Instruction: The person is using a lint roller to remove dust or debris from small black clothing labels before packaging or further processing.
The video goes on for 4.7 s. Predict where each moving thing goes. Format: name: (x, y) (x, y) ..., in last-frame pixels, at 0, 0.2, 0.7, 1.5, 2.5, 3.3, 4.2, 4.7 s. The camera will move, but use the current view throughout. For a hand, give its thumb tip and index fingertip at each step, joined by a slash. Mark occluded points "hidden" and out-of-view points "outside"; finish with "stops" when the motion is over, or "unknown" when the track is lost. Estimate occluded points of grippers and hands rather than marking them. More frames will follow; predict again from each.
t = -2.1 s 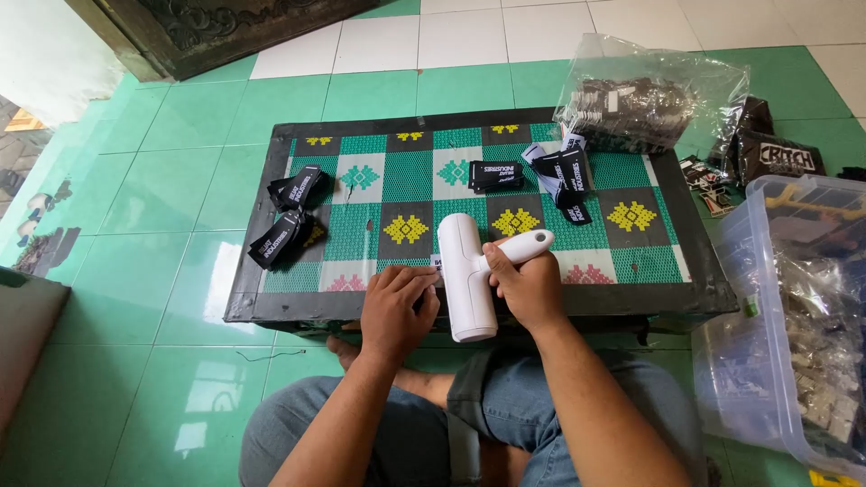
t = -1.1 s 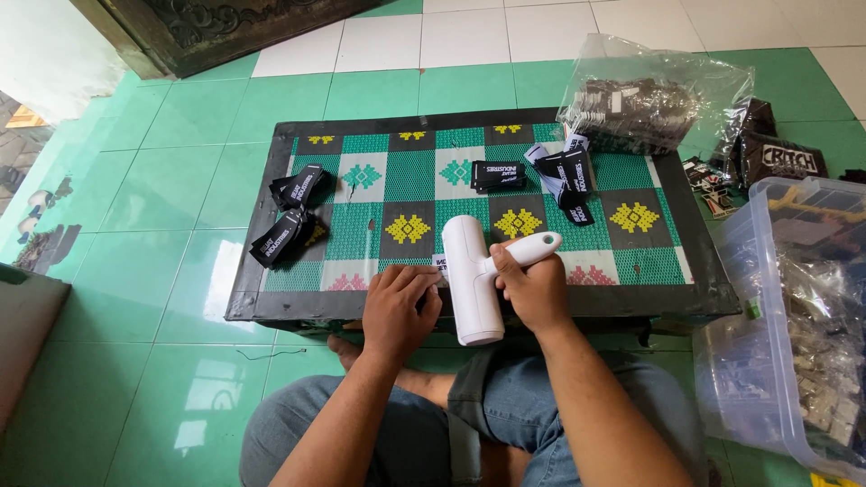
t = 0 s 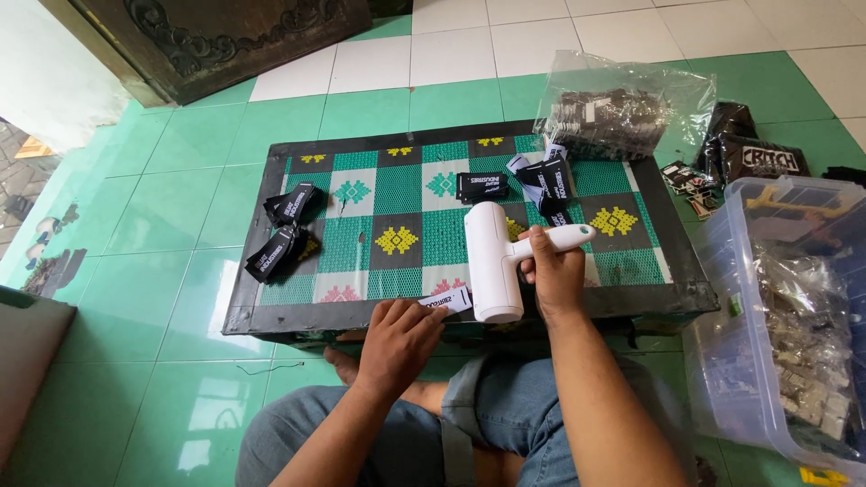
black clothing label with white back: (445, 302) (446, 306) (374, 278) (279, 245) hidden hidden hidden hidden
left hand: (443, 324)/(445, 314) (438, 323)/(444, 317) (360, 287)/(366, 276) (262, 245)/(247, 224) (305, 256)/(287, 230) (317, 267)/(303, 231) (321, 252)/(299, 228) (319, 245)/(314, 232)
right hand: (535, 225)/(520, 236) (533, 225)/(520, 237) (528, 225)/(515, 237) (521, 228)/(510, 239) (516, 231)/(506, 240) stops

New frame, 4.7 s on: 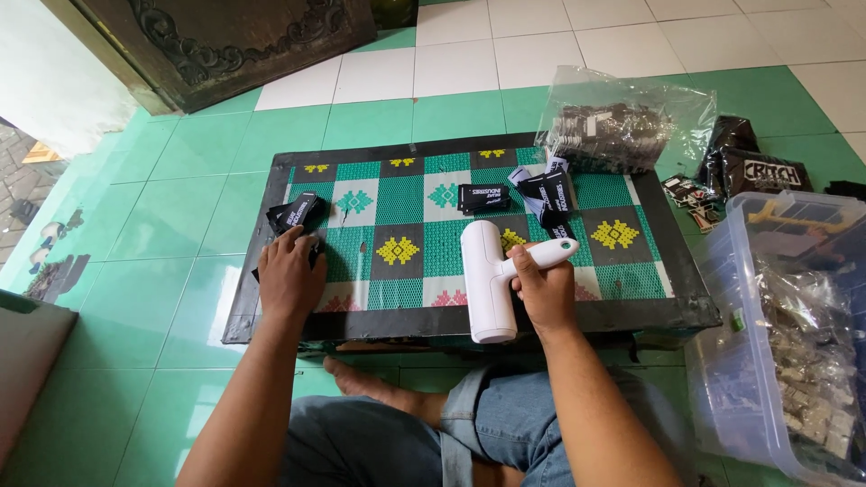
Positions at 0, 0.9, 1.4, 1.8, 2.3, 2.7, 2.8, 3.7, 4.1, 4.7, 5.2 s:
left hand: (322, 255)/(317, 241) (317, 259)/(318, 250) (319, 262)/(313, 254) (325, 261)/(305, 241) (318, 254)/(299, 241) (318, 256)/(301, 240) (319, 255)/(301, 239) (318, 254)/(307, 237) (321, 256)/(301, 240) (372, 242)/(359, 219) (482, 203)/(483, 187)

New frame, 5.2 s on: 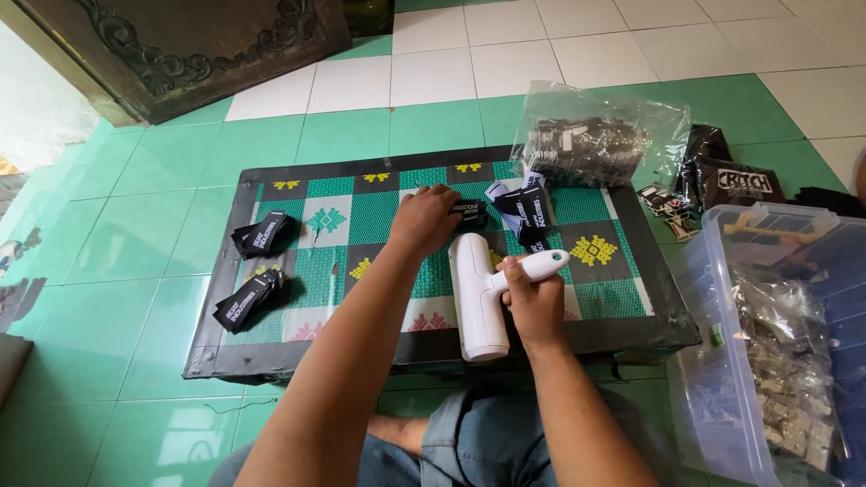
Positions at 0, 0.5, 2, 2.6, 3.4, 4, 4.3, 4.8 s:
black clothing label with white lettering: (467, 212) (462, 213) (442, 223) (443, 224) (442, 224) (441, 226) (439, 227) (446, 221)
left hand: (460, 216)/(460, 199) (458, 216)/(454, 207) (429, 226)/(431, 219) (438, 232)/(427, 228) (432, 229)/(423, 231) (428, 228)/(417, 238) (428, 231)/(421, 225) (446, 224)/(441, 211)

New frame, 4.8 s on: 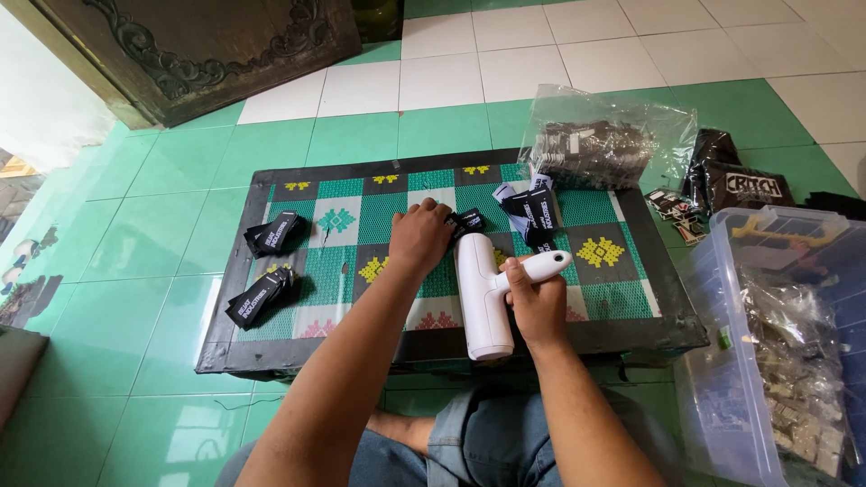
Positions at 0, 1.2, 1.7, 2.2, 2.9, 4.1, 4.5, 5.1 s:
white lint roller: (490, 292) (490, 292) (492, 294) (482, 305) (459, 329) (488, 316) (456, 331) (471, 326)
black clothing label with white lettering: (455, 222) (408, 257) (416, 296) (429, 309) (418, 318) (428, 316) (414, 316) (420, 316)
left hand: (454, 226)/(449, 212) (394, 257)/(385, 257) (399, 318)/(404, 307) (420, 330)/(424, 323) (416, 332)/(415, 334) stops
right hand: (512, 261)/(502, 267) (513, 261)/(504, 269) (529, 263)/(513, 271) (525, 276)/(506, 283) (475, 296)/(474, 303) (513, 277)/(503, 287) (471, 296)/(468, 306) (485, 290)/(485, 298)

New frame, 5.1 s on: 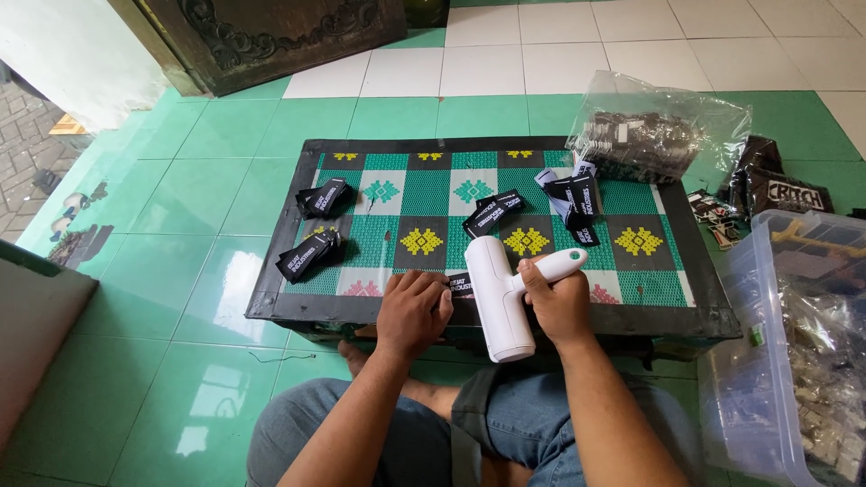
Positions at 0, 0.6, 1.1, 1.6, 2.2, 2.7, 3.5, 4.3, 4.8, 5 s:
white lint roller: (506, 295) (514, 288) (485, 296) (485, 295) (504, 290) (487, 296) (477, 289) (478, 281) (501, 281) (493, 283)
left hand: (449, 292)/(447, 296) (450, 292)/(447, 298) (450, 292)/(447, 294) (450, 291)/(447, 294) (451, 289)/(448, 290) (450, 289)/(447, 291) (447, 282)/(443, 287) (445, 277)/(446, 271) stops
right hand: (523, 262)/(521, 270) (537, 260)/(531, 267) (502, 268)/(501, 275) (503, 269)/(503, 274) (527, 259)/(521, 269) (506, 265)/(504, 273) (499, 263)/(495, 270) (505, 255)/(499, 264) (527, 254)/(523, 262) (528, 256)/(521, 264)

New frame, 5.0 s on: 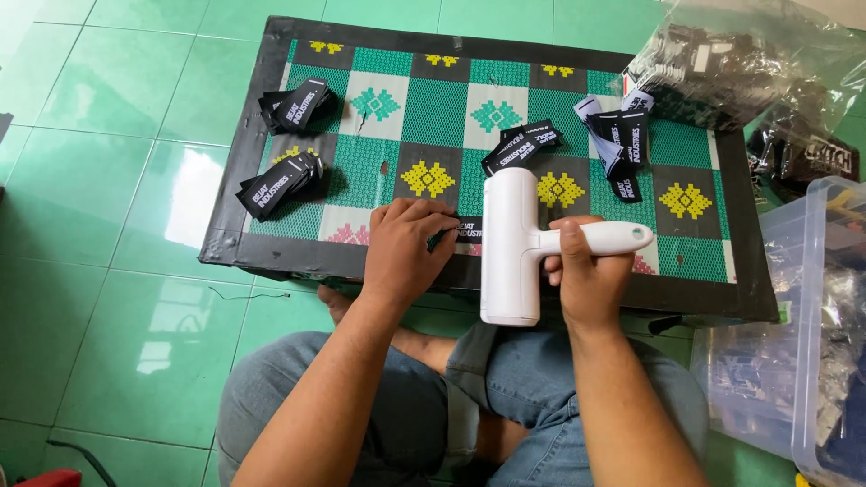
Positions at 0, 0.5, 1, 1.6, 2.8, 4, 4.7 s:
white lint roller: (518, 246) (512, 251) (513, 249) (528, 254) (547, 243) (549, 243) (535, 249)
black clothing label with white lettering: (465, 230) (463, 231) (463, 230) (467, 230) (466, 216) (488, 236) (483, 239)
left hand: (453, 230)/(454, 225) (453, 232)/(455, 227) (453, 231)/(455, 226) (452, 231)/(455, 226) (461, 242)/(447, 237) (473, 252)/(480, 239) (469, 251)/(472, 239)
right hand: (569, 220)/(554, 226) (545, 224)/(537, 230) (561, 222)/(544, 228) (566, 221)/(553, 230) (602, 210)/(579, 220) (609, 215)/(583, 223) (573, 221)/(563, 228)

